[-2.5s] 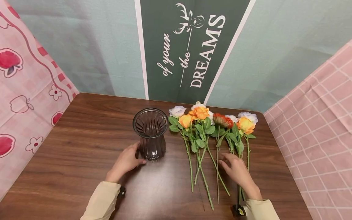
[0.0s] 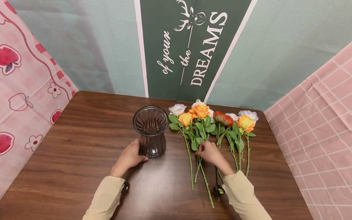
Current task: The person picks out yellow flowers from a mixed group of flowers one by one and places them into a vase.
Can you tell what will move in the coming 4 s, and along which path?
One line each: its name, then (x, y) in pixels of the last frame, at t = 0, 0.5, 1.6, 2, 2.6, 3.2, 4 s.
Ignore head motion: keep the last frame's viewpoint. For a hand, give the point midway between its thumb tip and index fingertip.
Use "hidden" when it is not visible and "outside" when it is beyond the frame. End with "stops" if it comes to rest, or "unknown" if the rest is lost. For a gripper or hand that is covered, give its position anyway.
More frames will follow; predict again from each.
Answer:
orange-yellow carnation: (202, 128) (203, 127) (202, 128) (203, 127) (203, 126) (202, 123) (210, 121)
right hand: (203, 154) (203, 154) (204, 153) (205, 151) (206, 150) (207, 148) (210, 144)

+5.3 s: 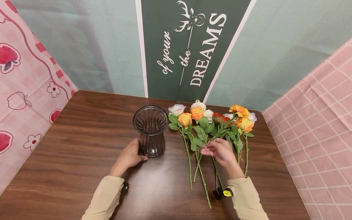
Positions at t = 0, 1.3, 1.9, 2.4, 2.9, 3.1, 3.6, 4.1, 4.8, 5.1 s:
orange-yellow carnation: (221, 130) (226, 124) (227, 121) (229, 117) (230, 111) (230, 108) (235, 103) (240, 94) (238, 88) (236, 88)
right hand: (213, 146) (217, 137) (218, 134) (219, 130) (214, 122) (213, 121) (215, 114) (215, 105) (211, 101) (209, 101)

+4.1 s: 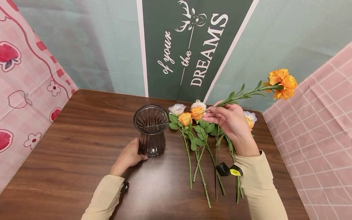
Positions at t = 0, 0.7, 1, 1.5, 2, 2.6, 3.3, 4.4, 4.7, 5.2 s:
orange-yellow carnation: (240, 97) (239, 91) (237, 91) (234, 94) (233, 92) (230, 91) (222, 92) (211, 93) (209, 93) (204, 93)
right hand: (215, 108) (211, 103) (209, 103) (207, 106) (206, 106) (205, 106) (198, 107) (186, 111) (183, 113) (178, 114)

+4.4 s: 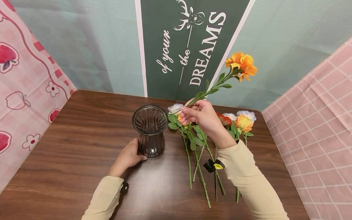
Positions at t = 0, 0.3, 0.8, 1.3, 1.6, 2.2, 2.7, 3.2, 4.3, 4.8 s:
orange-yellow carnation: (211, 91) (208, 91) (203, 91) (199, 92) (200, 94) (200, 94) (191, 93) (184, 95) (181, 105) (181, 105)
right hand: (185, 109) (182, 111) (177, 112) (173, 115) (174, 115) (179, 112) (173, 111) (171, 114) (192, 121) (204, 127)

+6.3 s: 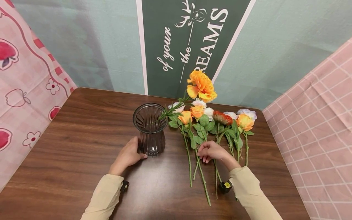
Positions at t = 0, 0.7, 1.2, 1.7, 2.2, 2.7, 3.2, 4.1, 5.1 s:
yellow rose: (194, 141) (194, 141) (194, 141) (194, 141) (194, 141) (194, 141) (194, 141) (194, 142) (201, 138)

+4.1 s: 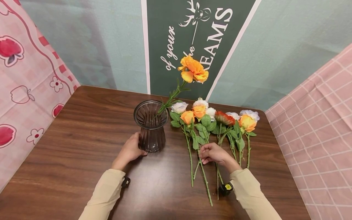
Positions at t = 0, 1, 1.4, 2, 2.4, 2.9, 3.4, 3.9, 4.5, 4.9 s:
yellow rose: (196, 142) (203, 138) (204, 137) (208, 134) (210, 134) (211, 134) (212, 135) (214, 135) (216, 133) (217, 133)
right hand: (203, 158) (209, 153) (211, 151) (213, 148) (214, 146) (215, 146) (216, 146) (217, 143) (219, 141) (220, 138)

